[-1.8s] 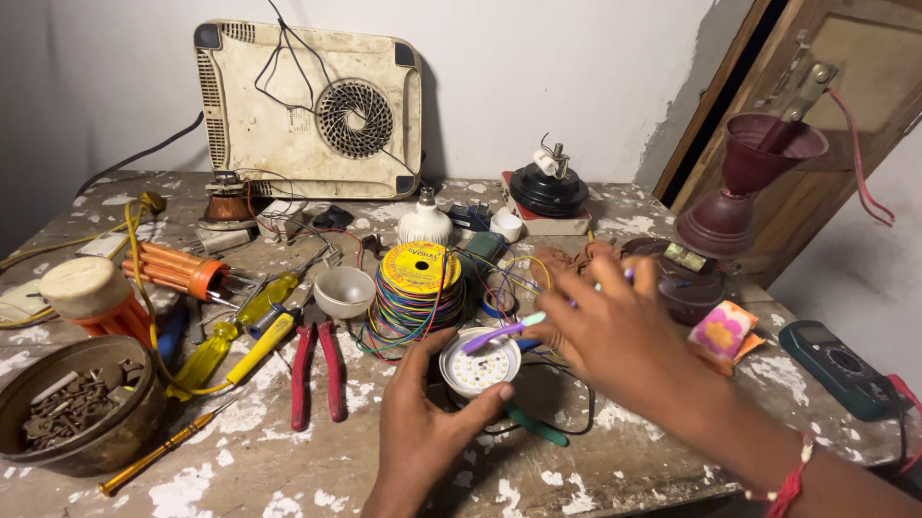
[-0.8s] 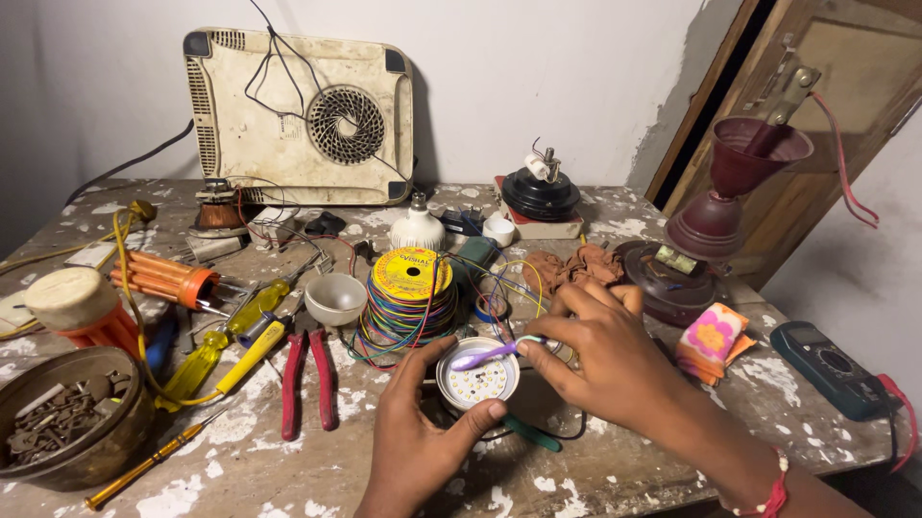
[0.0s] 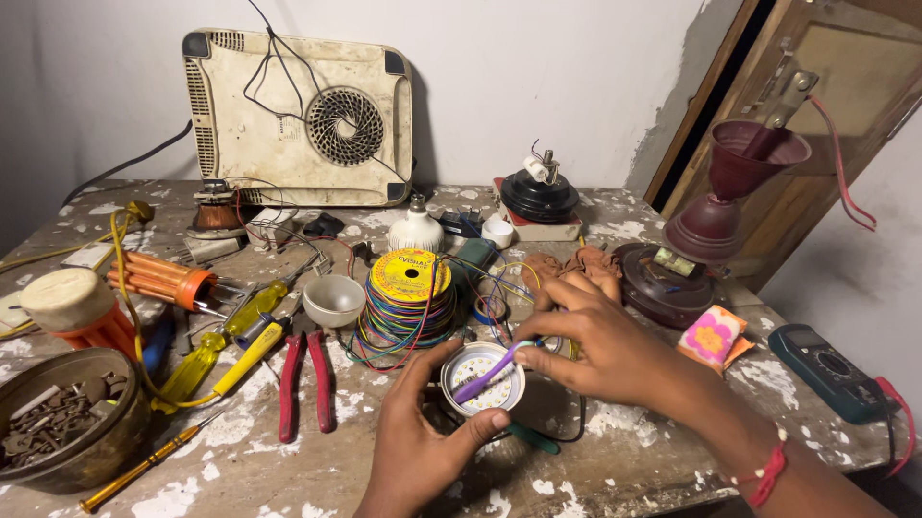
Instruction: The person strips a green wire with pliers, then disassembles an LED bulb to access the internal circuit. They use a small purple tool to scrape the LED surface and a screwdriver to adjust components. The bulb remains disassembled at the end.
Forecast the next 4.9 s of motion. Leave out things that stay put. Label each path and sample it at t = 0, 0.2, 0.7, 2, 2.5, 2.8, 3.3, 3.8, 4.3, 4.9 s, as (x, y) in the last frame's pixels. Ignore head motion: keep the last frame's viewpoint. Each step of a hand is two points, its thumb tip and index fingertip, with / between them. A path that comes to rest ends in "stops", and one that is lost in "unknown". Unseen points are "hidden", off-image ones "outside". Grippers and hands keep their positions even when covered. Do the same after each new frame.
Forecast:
purple toothbrush: (520, 348) (512, 336) (537, 318) (552, 340) (522, 330) (541, 336) (566, 356) (569, 351) (551, 378) (562, 380)
left hand: (508, 418)/(458, 345) (511, 424)/(457, 344) (506, 415)/(455, 348) (506, 414)/(456, 350) (492, 408)/(455, 350) (489, 405)/(446, 350) (489, 403)/(445, 349) (499, 408)/(450, 349) (503, 413)/(448, 349) (514, 415)/(446, 361)
right hand: (525, 364)/(523, 342) (515, 349)/(511, 327) (541, 330)/(544, 315) (564, 350)/(559, 332) (537, 342)/(530, 329) (570, 350)/(551, 333) (599, 371)/(576, 351) (595, 364)/(577, 343) (557, 389)/(554, 367) (566, 403)/(581, 384)

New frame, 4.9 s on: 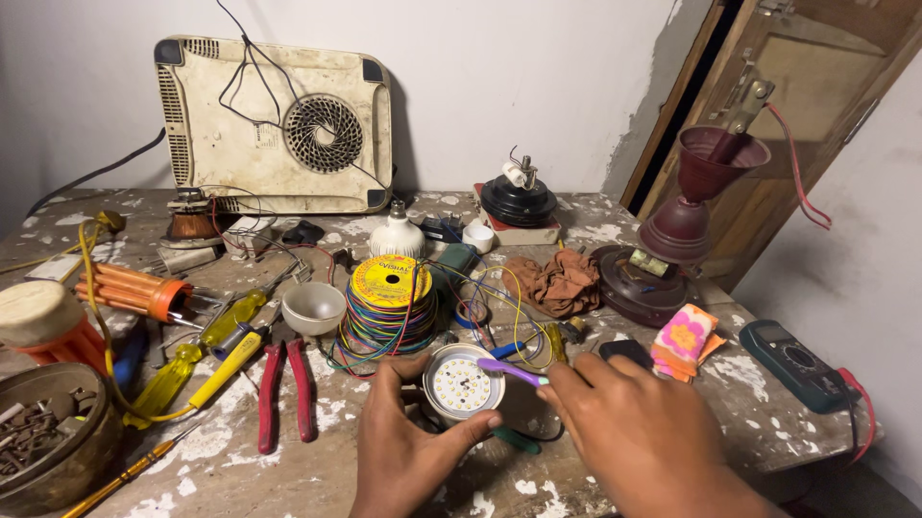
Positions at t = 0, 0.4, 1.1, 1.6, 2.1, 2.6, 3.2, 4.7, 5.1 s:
white LED bulb with exposed LED board: (464, 383) (465, 382) (459, 383) (458, 380) (451, 377) (454, 378) (460, 378) (438, 365) (437, 367)
purple toothbrush: (543, 381) (520, 390) (506, 394) (514, 376) (486, 387) (483, 395) (549, 351) (487, 362) (486, 362)
left hand: (496, 417)/(429, 366) (498, 416)/(425, 366) (496, 417)/(423, 365) (493, 419)/(423, 364) (487, 410)/(414, 363) (485, 416)/(419, 363) (493, 418)/(425, 361) (429, 385)/(410, 337) (435, 388)/(407, 335)
right hand: (547, 404)/(562, 384) (524, 412)/(542, 393) (515, 411)/(532, 406) (514, 396)/(533, 380) (490, 404)/(509, 393) (487, 415)/(507, 403) (563, 355)/(557, 333) (521, 394)/(497, 359) (505, 379)/(502, 360)

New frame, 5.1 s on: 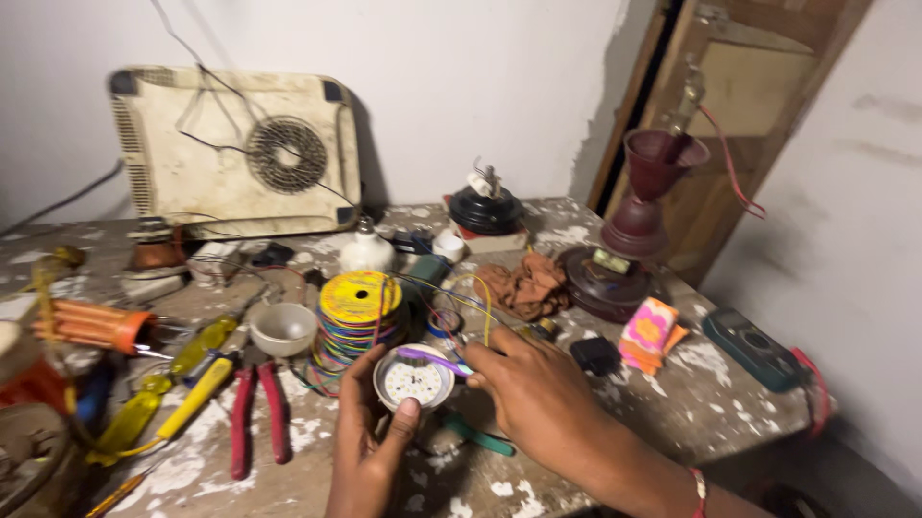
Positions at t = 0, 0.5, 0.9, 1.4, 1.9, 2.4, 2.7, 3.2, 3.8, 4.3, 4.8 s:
white LED bulb with exposed LED board: (413, 378) (362, 385) (323, 395) (304, 402) (312, 409) (343, 412) (361, 412) (358, 413) (358, 412) (353, 412) (337, 417)
purple toothbrush: (461, 370) (420, 364) (374, 364) (372, 356) (377, 354) (400, 348) (418, 360) (414, 363) stops
left hand: (412, 399)/(382, 349) (368, 400)/(326, 358) (330, 412)/(288, 376) (305, 416)/(266, 383) (322, 428)/(270, 389) (355, 431)/(299, 395) (379, 434)/(313, 388) (372, 427)/(312, 391) (379, 428)/(310, 394) (378, 424)/(299, 400) (365, 424)/(283, 408)
right hand: (480, 384)/(476, 367) (439, 373)/(429, 354) (402, 365)/(385, 356) (390, 361)/(372, 343) (397, 352)/(369, 330) (415, 353)/(400, 329) (428, 369)/(413, 341) (425, 368)/(422, 345) (432, 365)/(422, 346) (437, 362)/(427, 349) (441, 365)/(421, 346)

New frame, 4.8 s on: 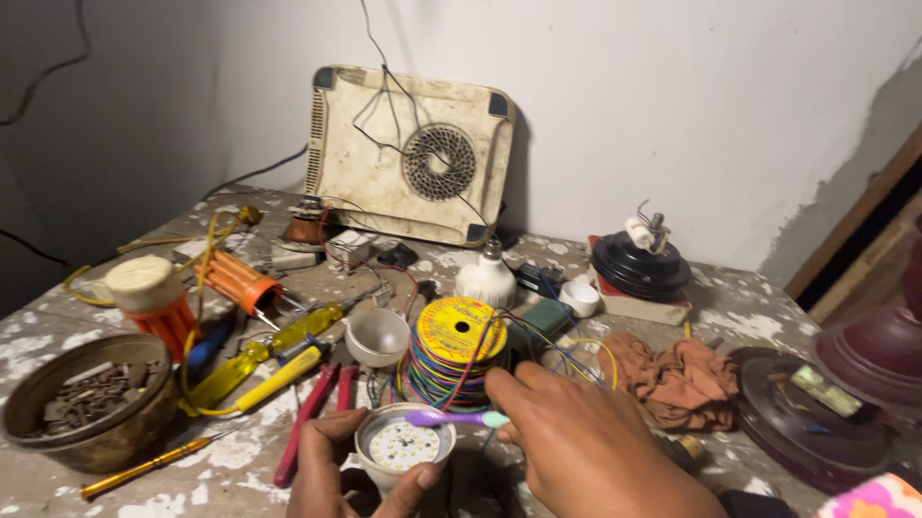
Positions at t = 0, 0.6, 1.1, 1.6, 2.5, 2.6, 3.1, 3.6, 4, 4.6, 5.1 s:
white LED bulb with exposed LED board: (405, 445) (388, 434) (431, 445) (441, 425) (429, 426) (429, 426) (424, 425) (400, 416) (406, 411) (438, 424) (469, 465)
purple toothbrush: (493, 419) (480, 414) (479, 426) (492, 423) (503, 401) (486, 408) (531, 418) (479, 427) (465, 401) (497, 410) (502, 452)
left hand: (429, 467)/(360, 412) (404, 449)/(348, 410) (393, 401)/(394, 391) (392, 375)/(423, 365) (341, 369)/(404, 354) (333, 373)/(402, 353) (317, 385)/(391, 361) (280, 379)/(377, 364) (306, 371)/(406, 356) (348, 360)/(448, 371) (382, 381)/(450, 396)
right hand: (530, 438)/(513, 406) (510, 428)/(499, 410) (491, 440)/(488, 406) (490, 445)/(511, 410) (524, 412)/(532, 388) (506, 419)/(515, 396) (549, 431)/(563, 410) (497, 437)/(508, 423) (479, 417)/(475, 390) (503, 428)/(508, 407) (503, 480)/(494, 448)

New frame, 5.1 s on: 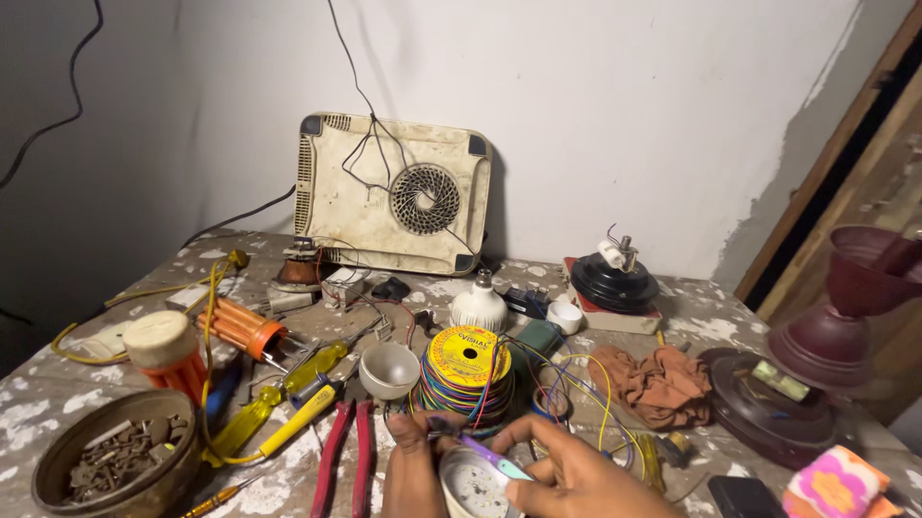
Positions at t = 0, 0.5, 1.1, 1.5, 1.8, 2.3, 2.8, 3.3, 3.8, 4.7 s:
white LED bulb with exposed LED board: (478, 486) (454, 493) (428, 469) (416, 451) (406, 439) (403, 438) (428, 446) (431, 446) (413, 438) (406, 439)
purple toothbrush: (510, 469) (517, 481) (580, 444) (472, 468) (459, 459) (434, 482) (459, 485) (464, 470) (452, 477) (491, 456)
left hand: (389, 413)/(451, 421) (479, 515)/(438, 440) outside/(407, 419) (432, 495)/(392, 406) (416, 474)/(382, 395) (415, 473)/(378, 396) (444, 489)/(400, 411) (443, 491)/(402, 409) (426, 478)/(383, 408) (406, 475)/(377, 406)
right hand: (515, 496)/(501, 466) (501, 505)/(504, 477) (579, 484)/(596, 459) (463, 479)/(478, 455) (454, 468)/(465, 443) (440, 488)/(447, 462) (463, 504)/(470, 477) (467, 485)/(476, 461) (458, 487)/(469, 470) (489, 461)/(491, 441)

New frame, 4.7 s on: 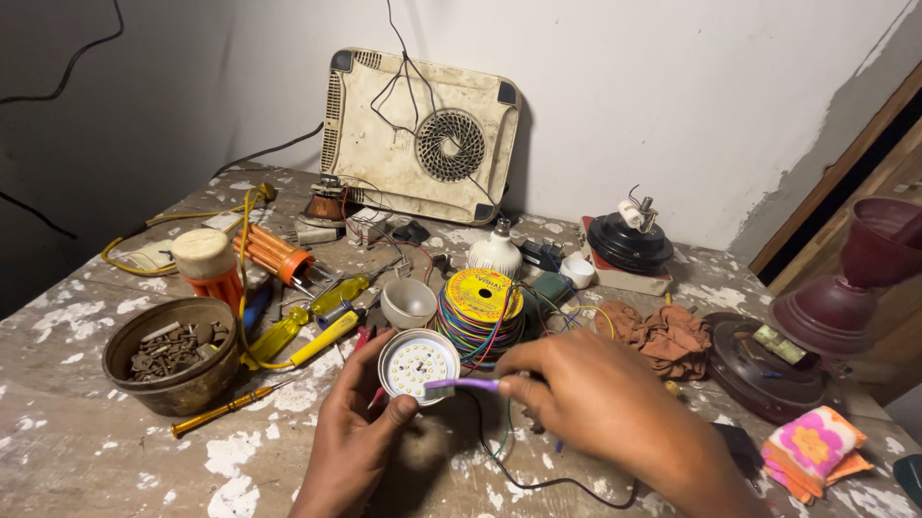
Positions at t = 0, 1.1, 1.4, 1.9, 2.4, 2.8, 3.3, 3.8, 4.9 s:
white LED bulb with exposed LED board: (419, 367) (417, 372) (432, 382) (434, 380) (442, 382) (440, 385) (432, 377) (416, 367) (437, 389)
purple toothbrush: (497, 386) (482, 365) (507, 339) (467, 386) (488, 385) (480, 378) (494, 358) (479, 355) (483, 374)
left hand: (418, 397)/(394, 337) (415, 401)/(388, 338) (436, 415)/(405, 347) (440, 412)/(405, 347) (447, 415)/(413, 349) (445, 420)/(412, 351) (437, 410)/(401, 348) (416, 390)/(386, 336) (386, 346)/(434, 349)
right hand: (495, 389)/(498, 373) (488, 374)/(494, 344) (498, 346)/(512, 317) (458, 395)/(477, 380) (474, 386)/(498, 373) (464, 384)/(485, 373) (480, 361)/(506, 360) (468, 358)/(492, 356) (472, 375)/(491, 365)

